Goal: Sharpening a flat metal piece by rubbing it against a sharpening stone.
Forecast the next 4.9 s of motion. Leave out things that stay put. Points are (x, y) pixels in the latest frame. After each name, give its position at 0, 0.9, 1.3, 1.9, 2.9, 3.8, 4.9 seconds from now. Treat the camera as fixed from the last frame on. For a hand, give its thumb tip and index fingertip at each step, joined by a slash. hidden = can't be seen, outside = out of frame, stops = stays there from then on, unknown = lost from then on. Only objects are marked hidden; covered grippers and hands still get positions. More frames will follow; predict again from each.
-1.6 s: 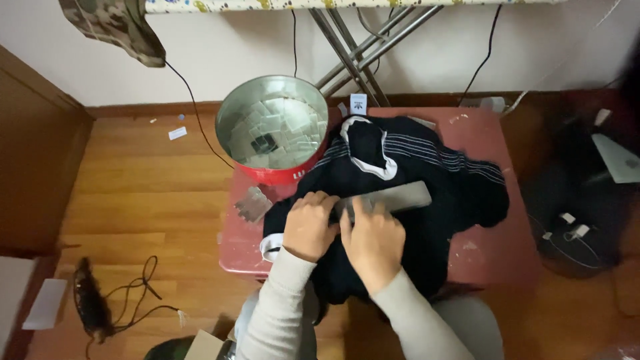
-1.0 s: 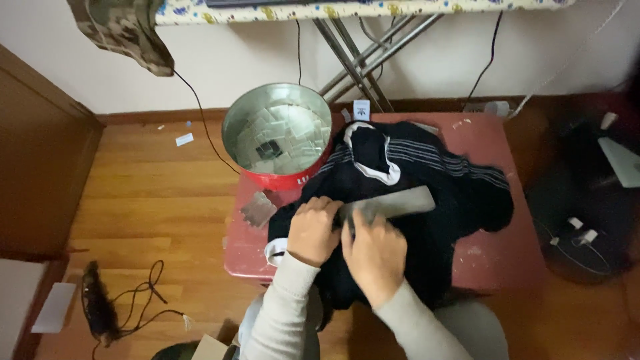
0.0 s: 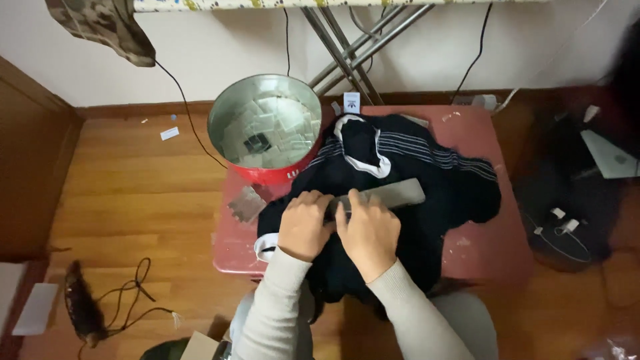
small clear square plate: (351, 204) (352, 210) (353, 206) (349, 203) (355, 205) (351, 211) (369, 202)
left hand: (332, 225)/(330, 199) (329, 227)/(332, 200) (330, 225)/(332, 199) (331, 224)/(331, 198) (352, 205)/(351, 193) (329, 186)/(328, 191) (313, 196)/(305, 195)
right hand: (341, 206)/(352, 198) (341, 217)/(351, 209) (342, 212)/(352, 205) (341, 206)/(352, 197) (360, 198)/(344, 212) (357, 202)/(343, 216) (373, 195)/(359, 209)

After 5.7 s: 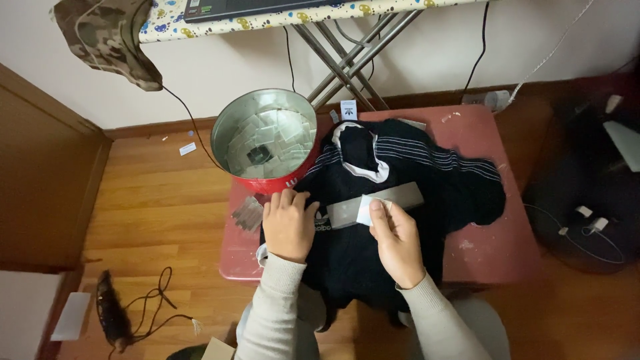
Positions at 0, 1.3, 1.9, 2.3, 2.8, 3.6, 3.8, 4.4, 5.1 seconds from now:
small clear square plate: (370, 211) (372, 210) (372, 205) (363, 210) (361, 220) (362, 219) (362, 219) (353, 222) (405, 213)
left hand: (318, 206)/(308, 200) (308, 207)/(304, 210) (323, 199)/(320, 188) (341, 204)/(336, 188) (350, 220)/(351, 211) (356, 224)/(355, 216) (355, 223)/(355, 217) (351, 216)/(353, 219) (363, 221)/(362, 215)
right hand: (372, 206)/(365, 209) (374, 208)/(367, 212) (369, 208)/(362, 199) (362, 209)/(361, 202) (364, 213)/(359, 204) (364, 214)/(365, 203) (365, 216)/(365, 204) (356, 222)/(352, 227) (411, 203)/(408, 225)

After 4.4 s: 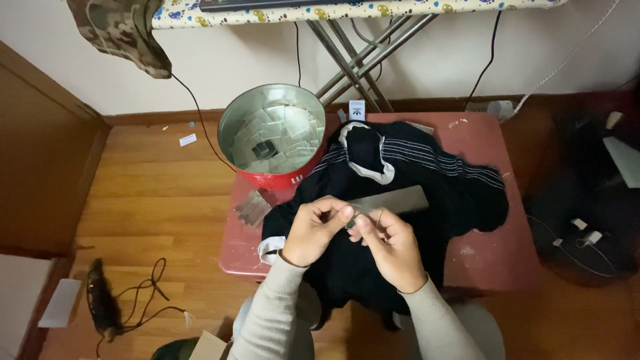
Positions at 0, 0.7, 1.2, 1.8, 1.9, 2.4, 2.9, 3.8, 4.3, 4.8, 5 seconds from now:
small clear square plate: (355, 219) (409, 212) (377, 225) (367, 226) (363, 225) (395, 220) (399, 207) (398, 212) (402, 207) (396, 211) (389, 222)
left hand: (354, 213)/(355, 216) (366, 219)/(365, 213) (369, 228)/(368, 213) (365, 225)/(366, 218) (361, 220)/(362, 217) (360, 233)/(354, 206) (363, 232)/(356, 202) stops
right hand: (359, 219)/(354, 224) (415, 203)/(410, 225) (384, 217)/(374, 228) (380, 217)/(360, 229) (376, 223)/(362, 227) (383, 226)/(401, 209) (391, 211)/(405, 200) (385, 214)/(401, 204) (387, 205)/(401, 196) (384, 210)/(400, 203) (377, 224)/(390, 209)

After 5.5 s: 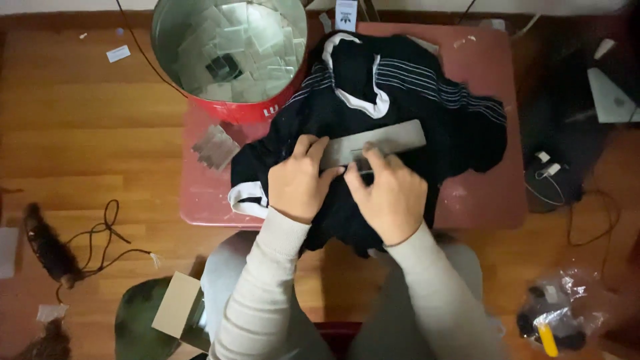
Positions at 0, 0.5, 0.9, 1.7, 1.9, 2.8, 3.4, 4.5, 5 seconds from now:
small clear square plate: (363, 161) (362, 163) (382, 138) (377, 147) (376, 149) (376, 152) (362, 163) stops
right hand: (351, 166)/(366, 153) (351, 169)/(364, 153) (371, 138)/(386, 128) (361, 150)/(377, 138) (363, 153)/(374, 141) (361, 161)/(374, 151) (352, 169)/(366, 159) stops

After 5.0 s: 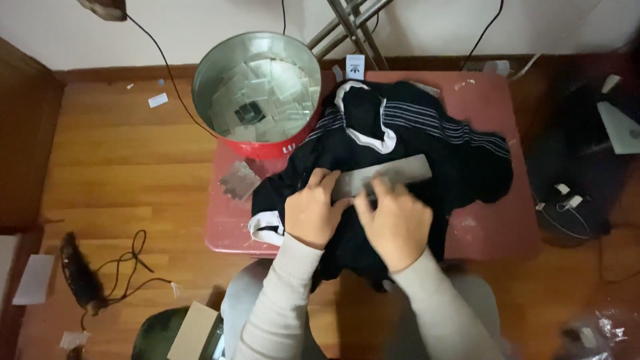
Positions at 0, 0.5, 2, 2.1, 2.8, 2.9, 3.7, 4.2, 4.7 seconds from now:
small clear square plate: (371, 191) (372, 190) (375, 188) (376, 188) (367, 192) (377, 189) (409, 159) (380, 182) (374, 198)
left hand: (348, 203)/(336, 174) (349, 203)/(336, 174) (350, 202)/(336, 174) (350, 202)/(337, 174) (347, 202)/(337, 172) (350, 201)/(337, 173) (355, 195)/(338, 173) (373, 200)/(375, 182) (365, 195)/(368, 185)
right hand: (362, 193)/(375, 186) (362, 196)/(376, 186) (366, 193)/(380, 188) (367, 192)/(382, 186) (359, 197)/(371, 189) (367, 190)/(381, 185) (425, 160)/(398, 157) (403, 162)/(380, 203) (396, 170)/(384, 224)

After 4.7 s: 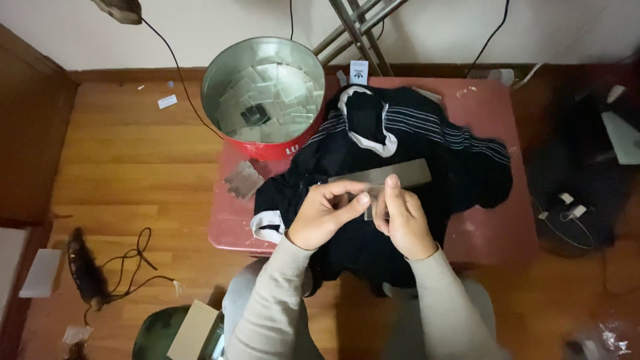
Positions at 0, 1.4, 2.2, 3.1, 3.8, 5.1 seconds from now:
small clear square plate: (375, 203) (402, 191) (383, 199) (373, 205) (377, 202) (374, 196)
left hand: (366, 200)/(369, 190) (371, 202)/(372, 207) (369, 198)/(373, 181) (362, 193)/(366, 178) (366, 207)/(367, 182) (367, 197)/(369, 193)
right hand: (397, 177)/(384, 228) (423, 167)/(408, 212) (400, 170)/(391, 219) (392, 181)/(384, 226) (398, 181)/(386, 222) (380, 205)/(376, 193)

